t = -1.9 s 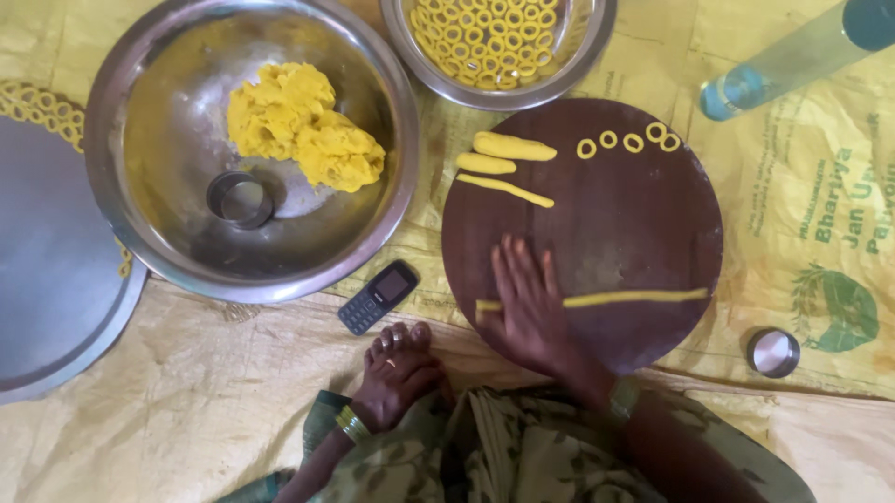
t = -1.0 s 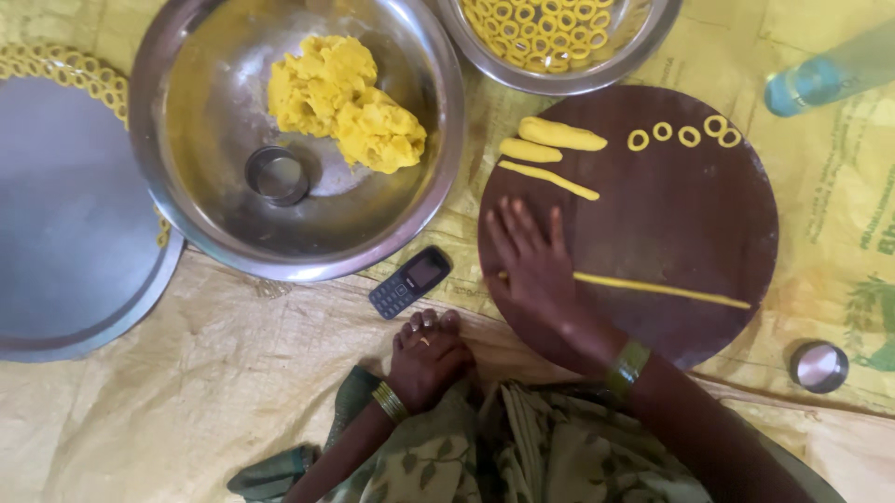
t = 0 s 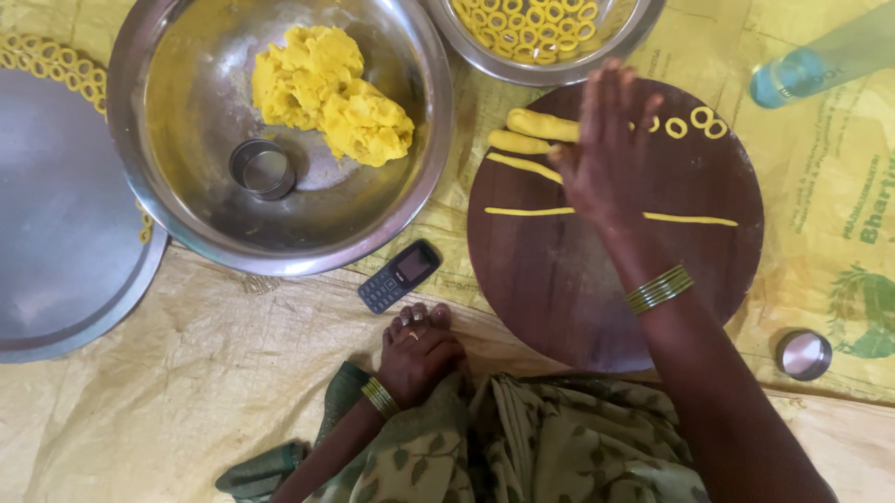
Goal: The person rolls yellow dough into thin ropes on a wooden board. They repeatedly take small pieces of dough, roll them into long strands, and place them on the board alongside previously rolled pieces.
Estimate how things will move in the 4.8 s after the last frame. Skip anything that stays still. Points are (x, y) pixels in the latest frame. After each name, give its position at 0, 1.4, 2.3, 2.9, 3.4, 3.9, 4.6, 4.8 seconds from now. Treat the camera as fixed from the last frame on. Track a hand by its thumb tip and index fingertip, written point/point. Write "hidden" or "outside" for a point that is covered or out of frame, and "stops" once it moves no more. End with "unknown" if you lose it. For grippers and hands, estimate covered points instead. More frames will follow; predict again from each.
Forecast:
long thin yellow dough rope: (611, 214) (613, 300) (608, 275) (609, 249) (605, 251) (607, 237) (609, 259) (607, 256)
right hand: (550, 142)/(597, 73) (522, 282)/(557, 227) (588, 199)/(640, 145) (561, 190)/(612, 139) (548, 202)/(595, 153) (556, 272)/(587, 216) (541, 299)/(572, 247) (541, 302)/(568, 251)

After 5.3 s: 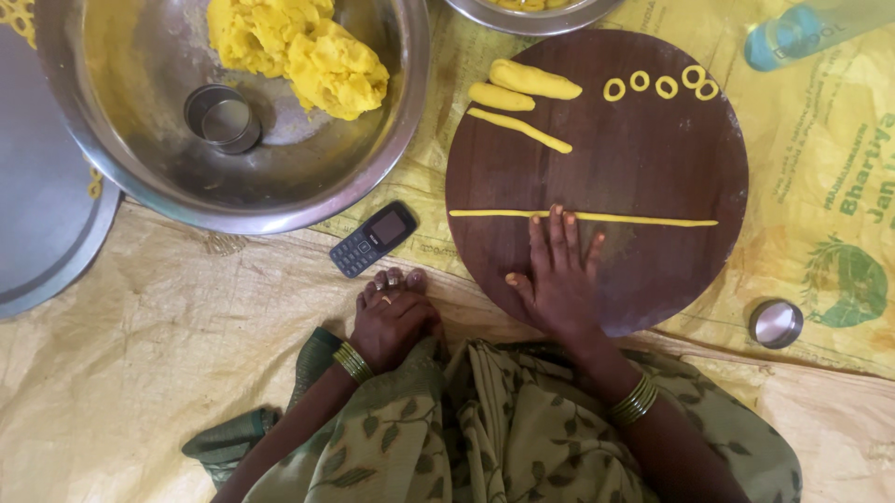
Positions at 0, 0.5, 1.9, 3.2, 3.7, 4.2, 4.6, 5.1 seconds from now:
long thin yellow dough rope: (583, 215) (584, 213) (579, 211) (582, 213) (577, 218) (575, 245) (578, 238) (578, 227)
right hand: (507, 273)/(539, 216) (506, 261)/(537, 205) (520, 234)/(556, 185) (546, 231)/(587, 173) (541, 238)/(576, 183) (612, 242)/(652, 198) (549, 285)/(579, 231) (552, 269)/(586, 210)

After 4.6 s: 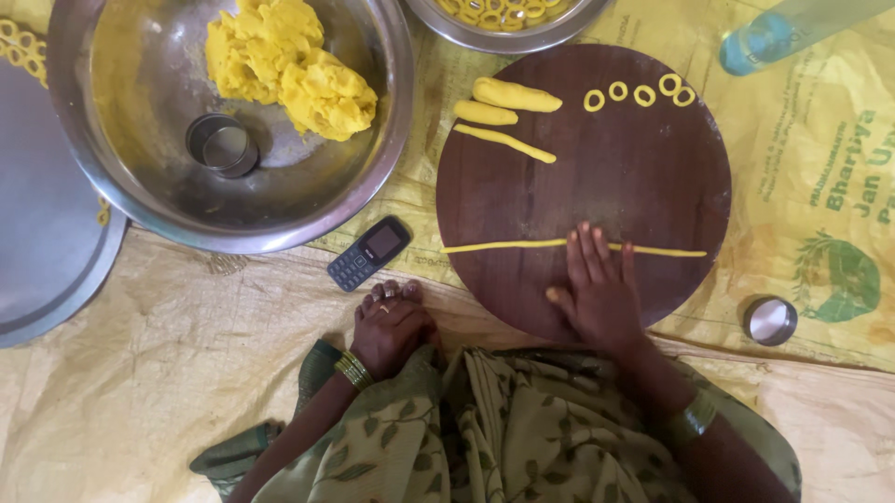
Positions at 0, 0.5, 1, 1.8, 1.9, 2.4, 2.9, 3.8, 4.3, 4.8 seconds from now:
long thin yellow dough rope: (573, 242) (574, 231) (577, 205) (575, 205) (577, 203) (573, 233) (578, 197) (573, 223) (570, 193) (572, 229)
right hand: (547, 290)/(574, 236) (550, 273)/(580, 214) (557, 209)/(593, 155) (561, 235)/(591, 178) (559, 239)/(587, 178) (591, 279)/(627, 220) (571, 223)/(603, 166) (561, 281)/(582, 219) (583, 217)/(609, 159) (631, 275)/(663, 220)

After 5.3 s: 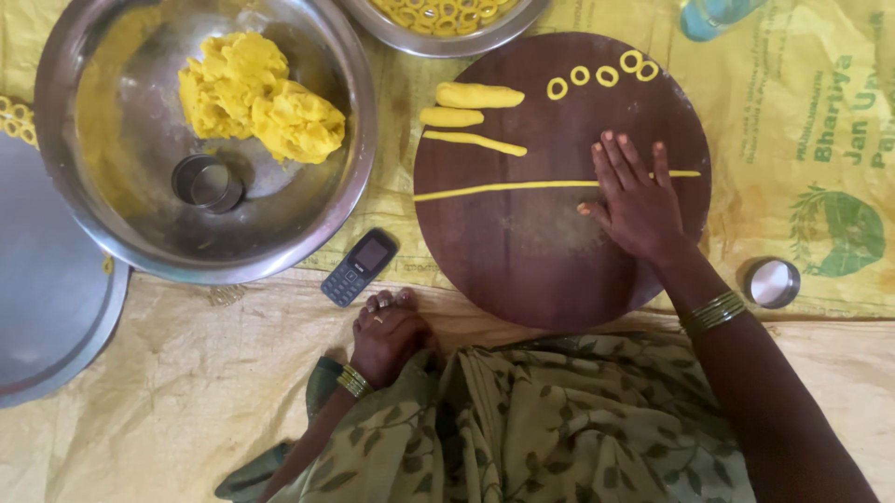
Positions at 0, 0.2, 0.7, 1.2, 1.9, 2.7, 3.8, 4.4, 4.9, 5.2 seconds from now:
long thin yellow dough rope: (557, 183) (559, 199) (553, 182) (562, 219) (563, 225) (562, 223) (548, 168) (551, 185) stops
right hand: (581, 208)/(601, 148) (587, 255)/(604, 192) (576, 206)/(596, 145) (601, 272)/(617, 209) (610, 279)/(625, 220) (617, 269)/(633, 212) (602, 179)/(632, 122) (619, 200)/(642, 142) (640, 221)/(664, 163) (632, 194)/(660, 136)

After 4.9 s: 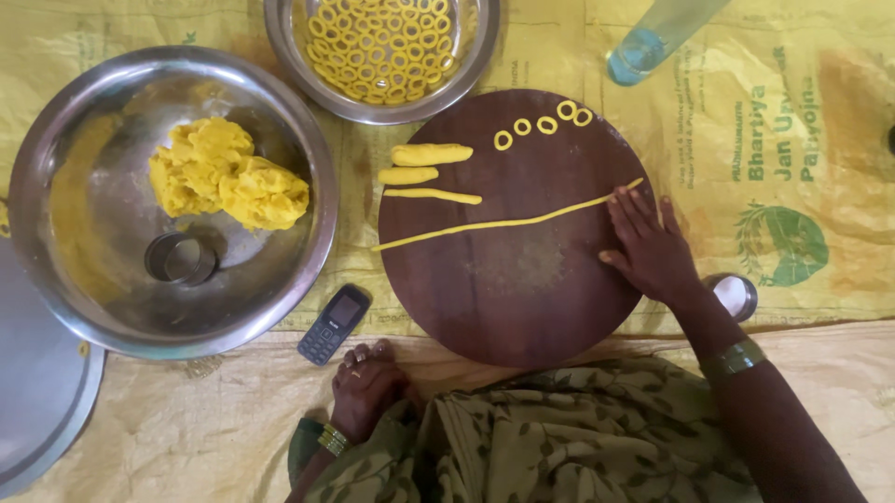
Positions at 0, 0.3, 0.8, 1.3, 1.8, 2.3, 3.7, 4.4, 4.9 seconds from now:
long thin yellow dough rope: (515, 222) (512, 225) (515, 211) (511, 211) (512, 208) (509, 216) (506, 209) (509, 212) (507, 201)
left hand: (404, 390)/(401, 381) (407, 389)/(404, 380) (407, 387)/(403, 377) (411, 387)/(405, 376) (405, 378)/(401, 372) (403, 361)/(399, 358) (395, 328)/(392, 319) stops
right hand: (602, 255)/(615, 199) (590, 231)/(607, 176) (600, 241)/(614, 189) (580, 193)/(593, 143) (600, 243)/(618, 189) (616, 221)/(640, 173) (610, 184)/(634, 134) (604, 208)/(620, 155) (608, 232)/(632, 178)

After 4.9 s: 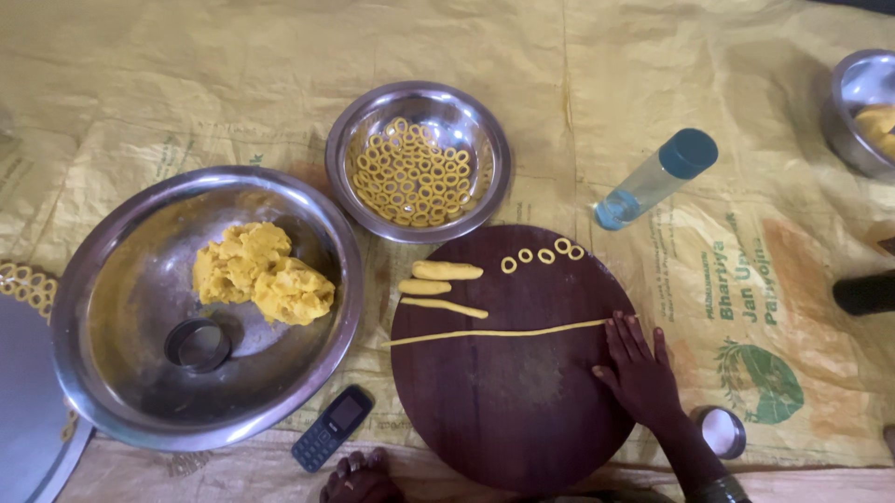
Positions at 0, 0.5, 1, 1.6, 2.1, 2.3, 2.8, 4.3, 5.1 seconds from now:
long thin yellow dough rope: (503, 333) (508, 339) (509, 347) (507, 344) (504, 356) (501, 343) (516, 362) (519, 378) (518, 385)
left hand: (384, 467)/(382, 450) (382, 470)/(380, 451) (383, 471)/(381, 450) (383, 471)/(379, 449) (394, 488)/(389, 483) (394, 493)/(389, 486) outside/(395, 496) outside outside
right hand: (595, 367)/(612, 320) (573, 337)/(587, 293) (582, 390)/(593, 341) (559, 360)/(568, 313) (556, 364)/(566, 319) (543, 344)/(555, 302) (557, 400)/(562, 346) (569, 435)/(573, 380) (594, 399)/(621, 352)

